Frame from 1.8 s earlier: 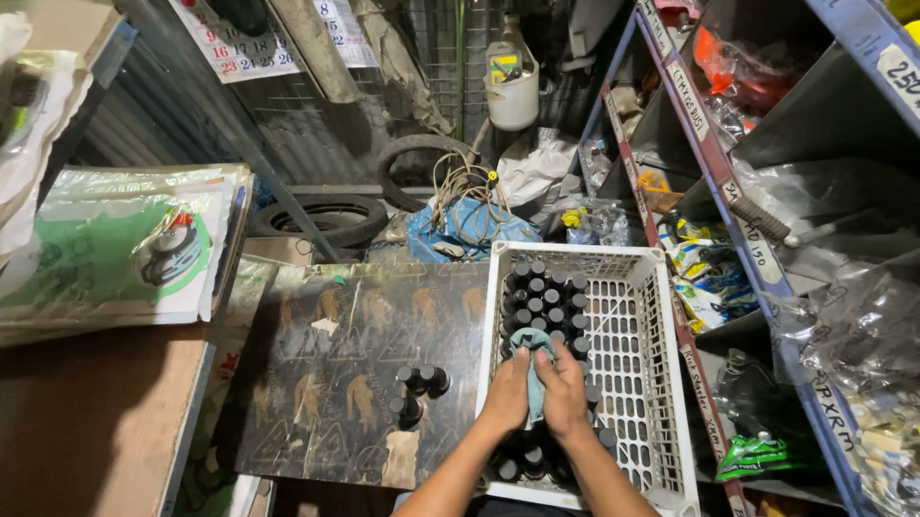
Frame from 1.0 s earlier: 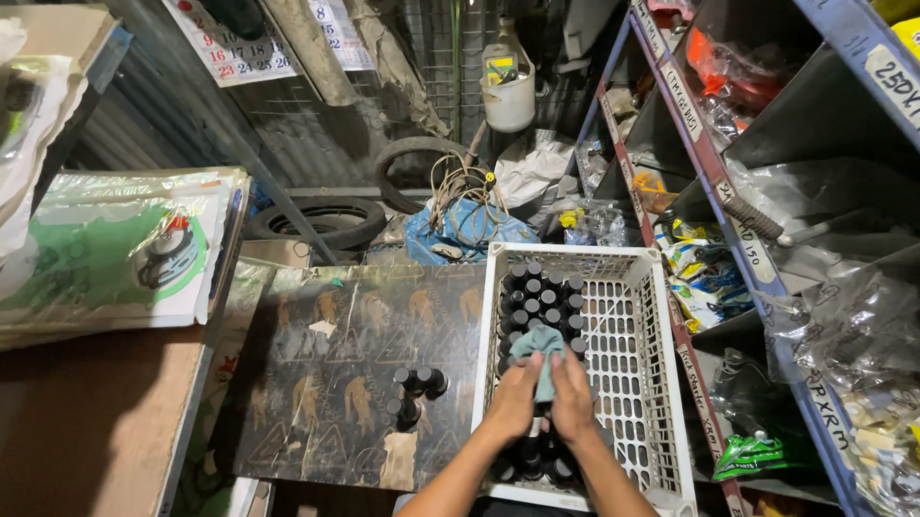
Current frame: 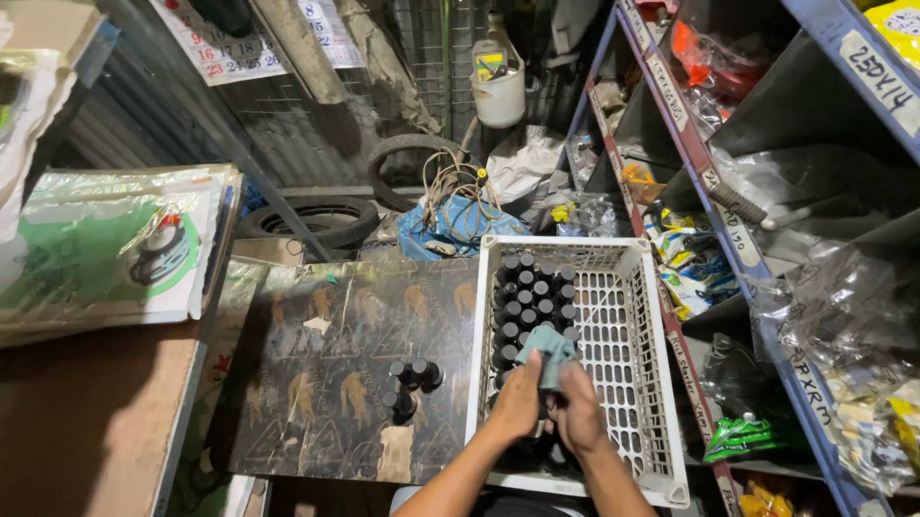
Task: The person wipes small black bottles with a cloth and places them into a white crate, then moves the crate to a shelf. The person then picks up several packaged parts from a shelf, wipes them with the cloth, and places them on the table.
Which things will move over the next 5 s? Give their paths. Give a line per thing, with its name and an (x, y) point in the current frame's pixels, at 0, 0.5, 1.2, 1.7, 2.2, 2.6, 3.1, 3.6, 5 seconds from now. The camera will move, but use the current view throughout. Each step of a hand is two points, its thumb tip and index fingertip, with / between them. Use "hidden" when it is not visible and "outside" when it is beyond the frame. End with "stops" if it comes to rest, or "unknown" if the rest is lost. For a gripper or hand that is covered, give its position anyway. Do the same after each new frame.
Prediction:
teal wiping cloth: (548, 350) (541, 346) (529, 336) (512, 338) (556, 349) (563, 352) (548, 309) (570, 349) (492, 406)
small black bottle: (549, 391) (544, 384) (522, 354) (504, 323) (509, 371) (526, 357) (550, 317) (543, 327) (477, 394)
left hand: (532, 353)/(547, 399) (538, 361)/(541, 414) (518, 356)/(504, 339) (499, 328)/(476, 317) (501, 345)/(516, 374) (519, 377)/(521, 346) (536, 352)/(543, 336) (547, 343)/(538, 312) (488, 349)/(468, 383)
right hand: (561, 369)/(543, 361) (566, 350)/(546, 341) (544, 334)/(533, 323) (512, 333)/(491, 321) (549, 324)/(542, 362) (558, 317)/(555, 326) (600, 330)/(573, 298) (585, 333)/(571, 315) (463, 408)/(476, 409)

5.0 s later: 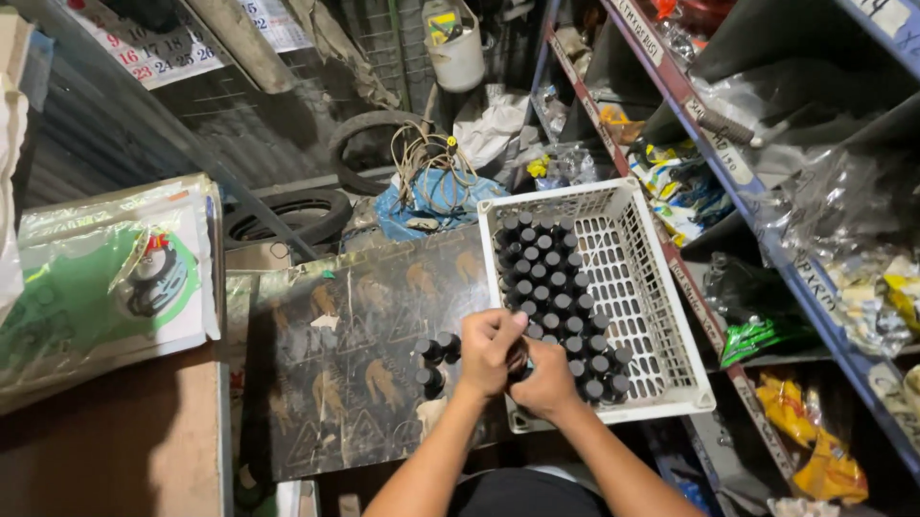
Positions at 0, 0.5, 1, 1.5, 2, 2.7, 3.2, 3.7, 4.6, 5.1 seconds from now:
teal wiping cloth: (529, 368) (533, 397) hidden hidden hidden (578, 350) (452, 360) (444, 344) (548, 292) (542, 300)
small black bottle: (516, 359) (516, 380) (600, 363) (633, 335) (618, 338) hidden hidden hidden hidden hidden
small black bottle: (431, 382) (431, 382) (431, 382) (431, 382) (431, 382) (431, 382) (428, 379) (441, 371) (528, 324) (526, 332)
left hand: (521, 314)/(508, 350) (527, 342)/(513, 366) (605, 313)/(619, 337) (637, 337)/(628, 308) (629, 343)/(616, 310) (563, 344)/(553, 309) (435, 384)/(412, 358) (435, 353)/(428, 331) (540, 337)/(512, 313) (540, 340)/(514, 324)
right hand: (502, 375)/(515, 374) (515, 398)/(499, 387) (580, 376)/(592, 370) (632, 345)/(629, 327) (620, 349)/(616, 324) (566, 345)/(555, 332) (444, 369)/(453, 330) (452, 353)/(445, 334) (533, 299)/(503, 309) (545, 314)/(557, 294)

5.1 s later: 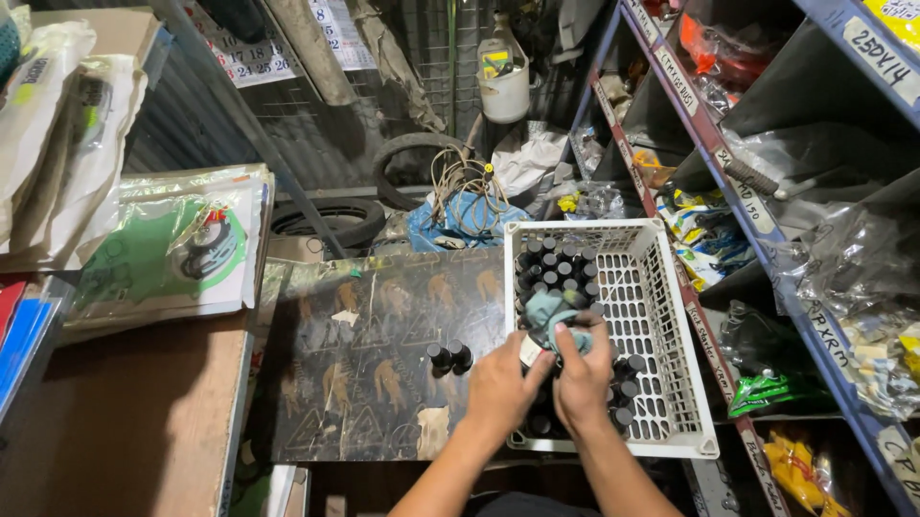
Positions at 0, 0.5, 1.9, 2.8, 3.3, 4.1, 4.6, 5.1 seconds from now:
teal wiping cloth: (555, 319) (547, 340) (531, 440) (504, 428) (530, 378) (489, 422) (486, 374) (483, 333)
small black bottle: (536, 349) (524, 371) (508, 413) (509, 394) (506, 390) (478, 403) (458, 380) (475, 340)
left hand: (548, 357)/(525, 339) (506, 339)/(532, 314) (512, 360)/(503, 385) (542, 341)/(509, 369) (500, 320)/(491, 357) (464, 353)/(457, 391) (456, 340)/(445, 368) (451, 334)/(467, 307)
right hand: (556, 332)/(571, 315) (544, 326)/(530, 325) (521, 460)/(509, 444) (498, 416)/(489, 405) (530, 367)/(526, 345) (484, 453)/(490, 419) (442, 413)/(449, 394) (478, 341)/(473, 326)

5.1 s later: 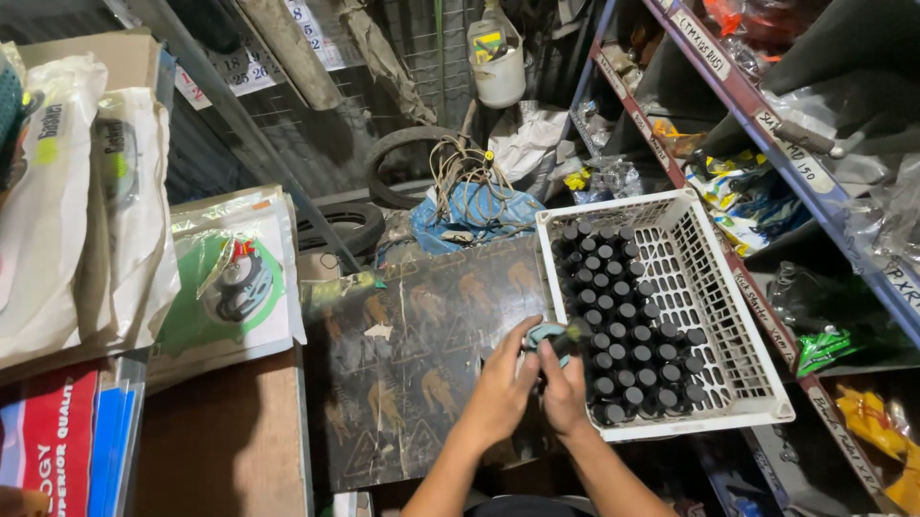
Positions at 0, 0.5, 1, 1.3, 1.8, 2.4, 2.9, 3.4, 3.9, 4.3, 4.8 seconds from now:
teal wiping cloth: (548, 340) (572, 338) (622, 361) (677, 356) (790, 396) (749, 402) (746, 406) (710, 386) (595, 390) (525, 351) (526, 354)
small black bottle: (543, 349) (537, 359) (586, 369) (634, 349) (747, 365) (745, 394) hidden hidden hidden (721, 381) (721, 381)
left hand: (537, 352)/(538, 319) (542, 370)/(539, 355) (593, 390)/(587, 371) (637, 362)/(627, 345) (721, 367)/(726, 341) (735, 388)/(735, 353) (730, 377)/(734, 348) (704, 359)/(709, 335) (579, 373)/(574, 347) (507, 372)/(488, 344) (524, 370)/(518, 339)
right hand: (545, 349)/(535, 334) (564, 333)/(546, 328) (632, 313)/(645, 353) (699, 329)/(676, 326) (768, 366)/(773, 357) (746, 399)/(737, 391) (744, 379)/(729, 374) (692, 355)/(705, 377) (576, 369)/(573, 374) (516, 357)/(508, 332) (525, 365)/(516, 352)

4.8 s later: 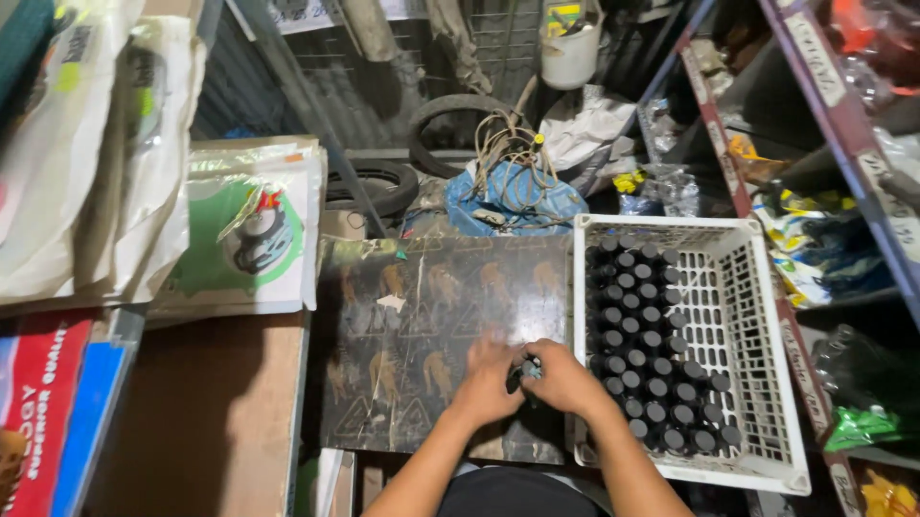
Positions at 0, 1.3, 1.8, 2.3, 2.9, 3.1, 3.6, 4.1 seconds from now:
teal wiping cloth: (529, 369) (619, 361) (580, 343) (544, 327) (572, 327) (537, 350) (589, 386) (575, 371)
small black bottle: (517, 375) (563, 350) (549, 363) (544, 345) (548, 326) (510, 323) (557, 358) (545, 352)
left hand: (523, 384)/(523, 350) (597, 352)/(598, 343) (520, 354)/(526, 346) (516, 353)/(516, 374) (530, 337)/(512, 362) (541, 322)/(532, 293) (607, 347)/(591, 338) (568, 330)/(559, 327)
right hand: (526, 380)/(519, 364) (663, 327)/(622, 324) (558, 329)/(558, 347) (534, 315)/(523, 322) (562, 338)/(540, 321) (529, 369)/(530, 329) (563, 426)/(551, 380) (552, 380)/(555, 367)

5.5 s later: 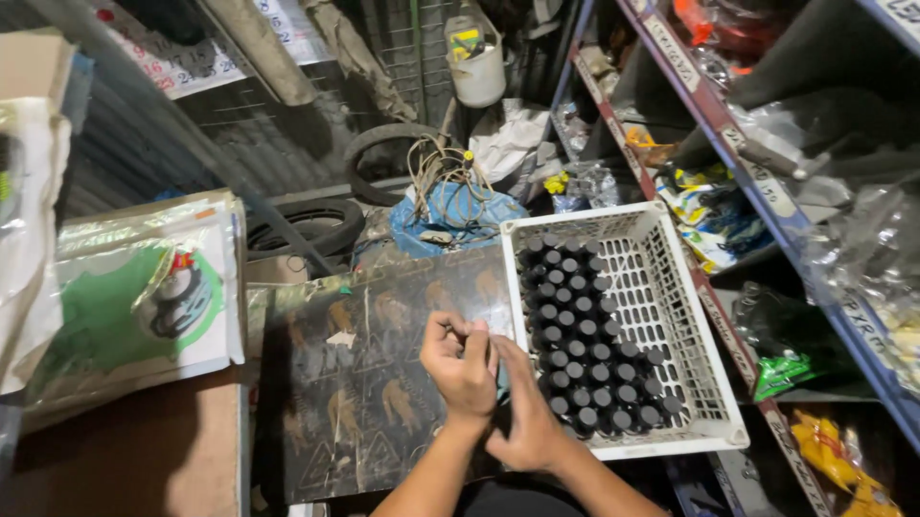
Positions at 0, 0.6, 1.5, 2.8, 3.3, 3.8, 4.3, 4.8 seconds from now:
teal wiping cloth: (502, 379) (564, 460) (497, 374) (597, 352) (573, 354) (538, 368) (638, 425) (733, 454)
small black bottle: (486, 371) (534, 421) (477, 364) (585, 331) (558, 356) (510, 357) (626, 396) (724, 411)
left hand: (478, 328)/(471, 334) (548, 402)/(534, 391) (482, 375)/(484, 366) (538, 351)/(571, 322) (567, 350)/(556, 337) (511, 369)/(511, 347) (608, 402)/(630, 354) (689, 423)/(695, 363)
right hand: (489, 428)/(494, 342) (540, 469)/(522, 445) (501, 339)/(484, 339) (559, 346)/(560, 338) (564, 364)/(572, 390) (506, 365)/(509, 336) (613, 399)/(622, 379) (708, 425)/(730, 409)

